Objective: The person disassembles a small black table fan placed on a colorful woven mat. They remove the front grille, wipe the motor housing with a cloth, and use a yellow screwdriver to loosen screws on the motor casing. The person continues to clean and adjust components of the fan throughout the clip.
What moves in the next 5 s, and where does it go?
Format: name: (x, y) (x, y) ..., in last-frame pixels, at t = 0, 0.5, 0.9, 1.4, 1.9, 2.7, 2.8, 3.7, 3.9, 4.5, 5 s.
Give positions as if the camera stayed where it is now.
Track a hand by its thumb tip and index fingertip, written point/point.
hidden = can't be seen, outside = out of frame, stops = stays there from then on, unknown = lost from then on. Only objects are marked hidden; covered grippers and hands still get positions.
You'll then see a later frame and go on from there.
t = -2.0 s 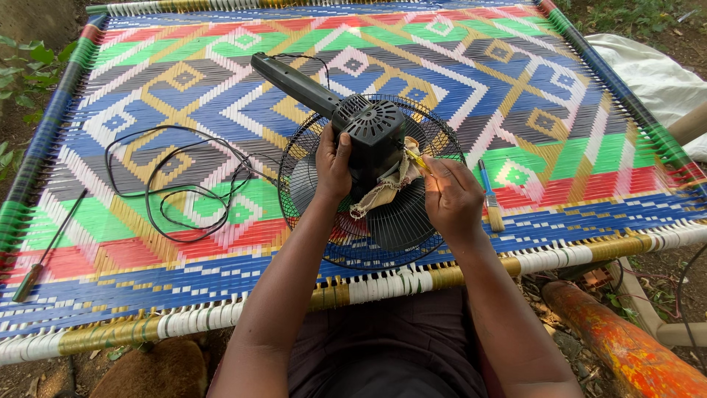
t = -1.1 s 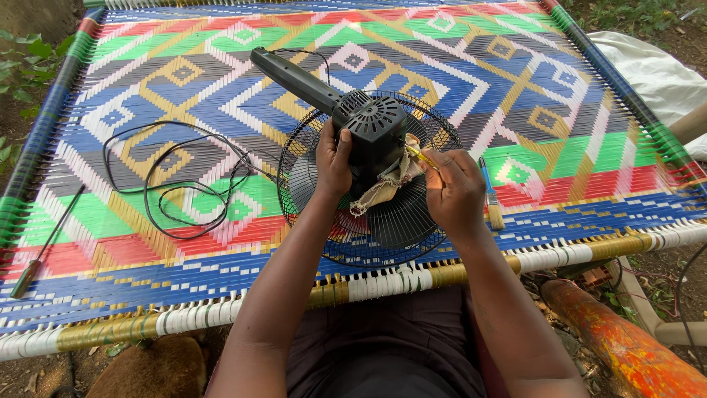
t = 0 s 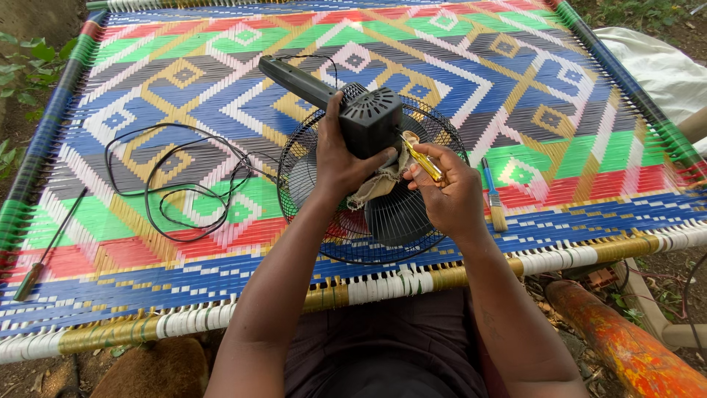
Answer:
black table fan: (370, 155) (353, 144) (345, 141) (342, 138) (346, 158) (356, 161) (356, 163) (351, 159) stops
yellow screwdriver: (421, 159) (451, 170) (424, 176) (413, 166) (415, 194) (426, 210) (425, 211) (394, 137) (410, 138) (399, 136) (402, 137)
beige cloth: (382, 181) (360, 156) (350, 151) (341, 146) (353, 175) (377, 186) (377, 187) (350, 197) stops
left hand: (392, 154)/(336, 91) (355, 130)/(324, 59) (341, 123)/(318, 53) (327, 118)/(302, 49) (352, 152)/(324, 74) (382, 159)/(349, 98) (380, 159)/(346, 101) (351, 155)/(325, 108) stops
right hand: (416, 164)/(415, 149) (446, 176)/(446, 160) (420, 187)/(421, 167) (408, 179)/(411, 156) (411, 203)/(413, 184) (421, 217)/(423, 201) (420, 217)/(423, 201) (367, 158)/(377, 161) (354, 169)/(379, 159) (366, 164)/(379, 163) (367, 160)/(378, 162)

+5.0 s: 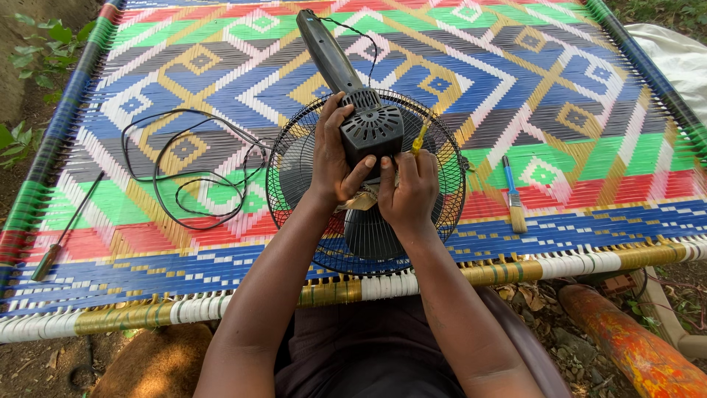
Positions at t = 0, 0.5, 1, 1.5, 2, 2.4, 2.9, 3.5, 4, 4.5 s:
yellow screwdriver: (421, 136) (414, 138) (444, 141) (431, 136) (415, 140) (426, 140) (441, 137) (413, 192) (341, 202) (520, 182)
beige cloth: (365, 198) (364, 198) (372, 195) (369, 196) (368, 197) (367, 195) (375, 192) (364, 183) stops
blue-handled paintbrush: (513, 195) (513, 195) (513, 195) (513, 195) (513, 195) (513, 195) (513, 195) (513, 195) (513, 195) (508, 180)
left hand: (372, 157)/(346, 106) (372, 156)/(346, 105) (376, 157)/(351, 107) (375, 156)/(349, 108) (375, 156)/(350, 109) (374, 157)/(349, 108) (390, 166)/(348, 104) (367, 169)/(375, 93) (359, 150)/(364, 105) (364, 176)/(344, 133)
right hand: (384, 159)/(395, 161) (382, 159)/(394, 166) (385, 162)/(411, 157) (388, 161)/(399, 164) (372, 172)/(397, 165) (369, 177)/(398, 168) (405, 153)/(408, 154) (350, 206)/(397, 170) (298, 240)/(320, 195) (480, 192)/(498, 190)

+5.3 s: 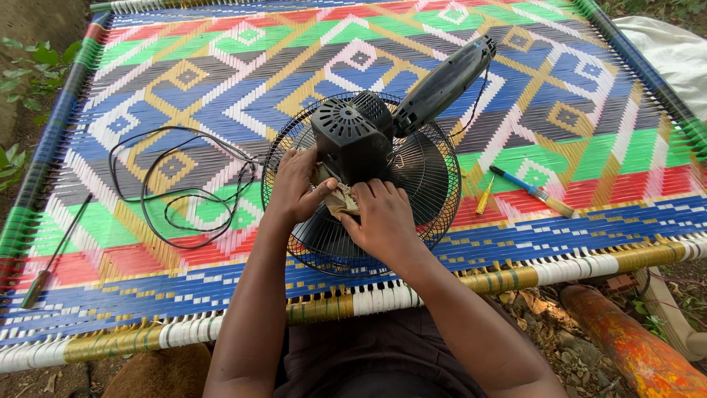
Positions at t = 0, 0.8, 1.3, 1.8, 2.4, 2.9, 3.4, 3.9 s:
beige cloth: (340, 197) (346, 197) (368, 201) (373, 165) (394, 126) (388, 143) (385, 172) (380, 187)
left hand: (336, 180)/(324, 141) (328, 184)/(321, 140) (336, 198)/(317, 141) (338, 203)/(323, 144) (346, 208)/(326, 146) (346, 208)/(325, 148) (350, 204)/(328, 147) (352, 206)/(325, 149)
right hand: (347, 217)/(357, 191) (357, 181)/(359, 173) (390, 165)/(389, 162) (367, 146)/(375, 135) (342, 190)/(378, 137) (373, 171)/(388, 146) (385, 185)/(393, 167) (374, 186)/(382, 172)

